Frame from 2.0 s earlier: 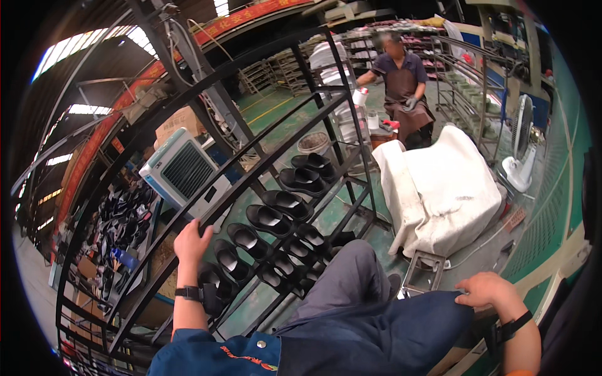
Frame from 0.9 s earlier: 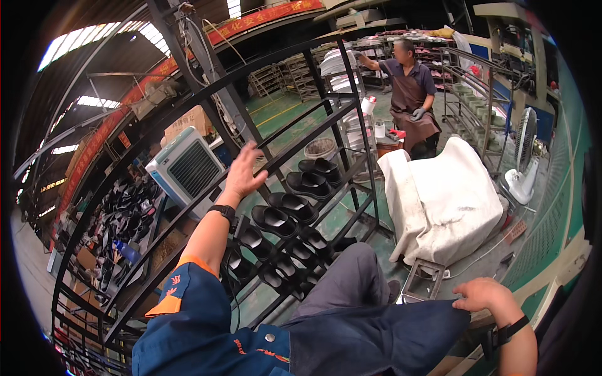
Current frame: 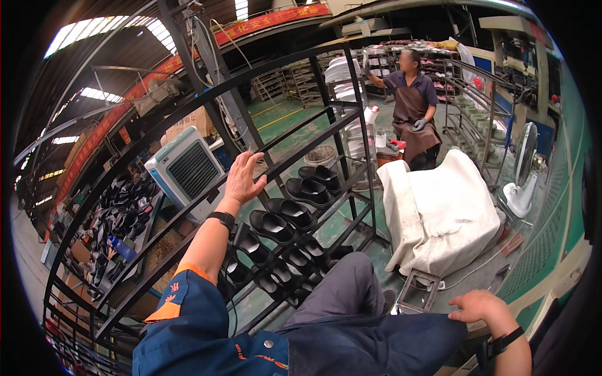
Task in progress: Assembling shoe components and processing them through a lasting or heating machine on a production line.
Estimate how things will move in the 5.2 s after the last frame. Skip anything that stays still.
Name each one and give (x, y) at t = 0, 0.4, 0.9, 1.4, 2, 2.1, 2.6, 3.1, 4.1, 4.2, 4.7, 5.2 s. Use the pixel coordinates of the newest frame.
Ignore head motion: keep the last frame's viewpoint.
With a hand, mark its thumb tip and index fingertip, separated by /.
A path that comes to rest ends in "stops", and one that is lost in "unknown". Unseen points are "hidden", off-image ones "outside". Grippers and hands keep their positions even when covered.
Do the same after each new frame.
left hand: (263, 175)/(262, 155) (263, 178)/(268, 153) (255, 173)/(260, 147) (259, 176)/(264, 152) (257, 176)/(263, 157) (258, 176)/(263, 157) (256, 175)/(259, 151) (258, 178)/(261, 154) (263, 179)/(264, 152) (262, 177)/(261, 149) (265, 180)/(264, 167) (268, 179)/(270, 162)

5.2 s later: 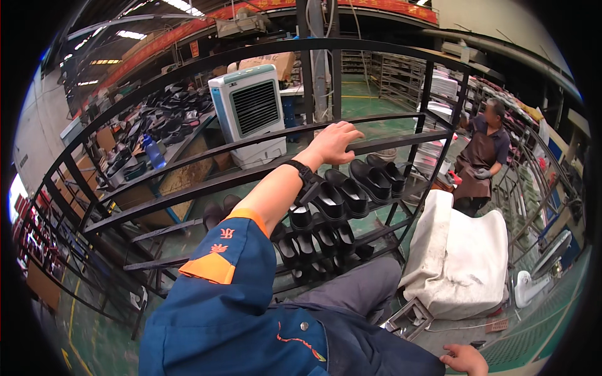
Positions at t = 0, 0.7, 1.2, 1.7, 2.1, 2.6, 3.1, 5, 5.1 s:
left hand: (350, 153)/(360, 137) (350, 149)/(362, 133) (351, 143)/(361, 133) (352, 147)/(359, 136) (352, 146)/(362, 130) (351, 148)/(358, 138) (351, 148)/(357, 139) (348, 147)/(351, 137) (347, 148)/(348, 141)

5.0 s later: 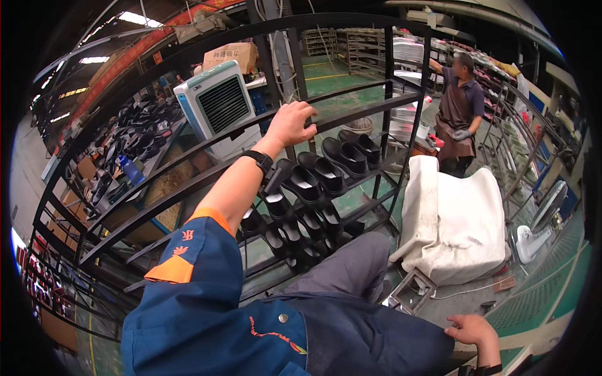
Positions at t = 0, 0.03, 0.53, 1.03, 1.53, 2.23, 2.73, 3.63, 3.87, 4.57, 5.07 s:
left hand: (312, 127)/(314, 116) (311, 128)/(312, 120) (313, 128)/(317, 105) (315, 129)/(318, 110) (312, 130)/(321, 106) (311, 133)/(318, 119) (308, 128)/(324, 110) (309, 125)/(323, 108) (310, 127)/(322, 112) (311, 129)/(316, 117) (313, 129)/(320, 109)

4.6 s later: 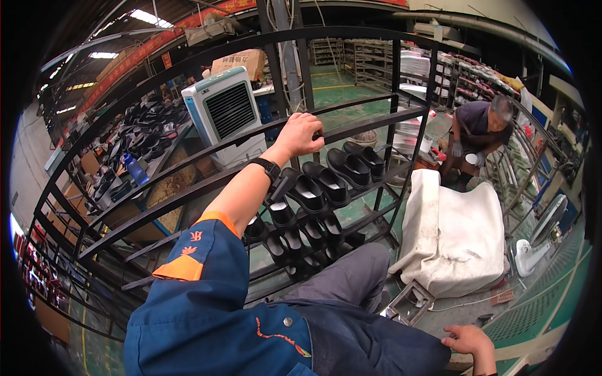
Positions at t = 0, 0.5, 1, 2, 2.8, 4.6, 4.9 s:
left hand: (317, 139)/(322, 128) (319, 139)/(326, 120) (323, 140)/(324, 126) (322, 140)/(332, 118) (321, 135)/(331, 112) (317, 142)/(329, 121) (318, 142)/(329, 122)

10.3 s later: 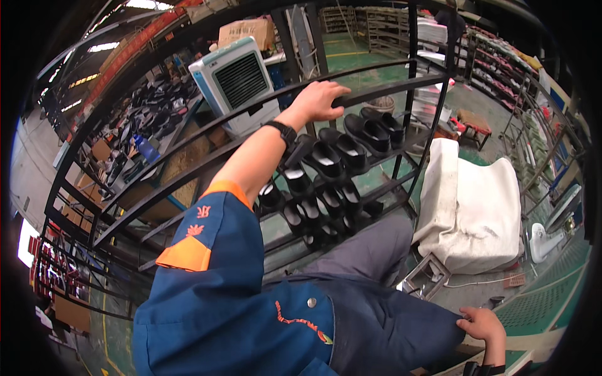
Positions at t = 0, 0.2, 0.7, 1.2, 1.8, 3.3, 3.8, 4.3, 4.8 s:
left hand: (341, 109)/(348, 91) (342, 110)/(349, 92) (343, 110)/(350, 92) (336, 111)/(346, 93) (326, 111)/(339, 92) (339, 119)/(337, 94) (339, 120)/(339, 94) (418, 174)/(429, 162) (447, 294)/(476, 292)

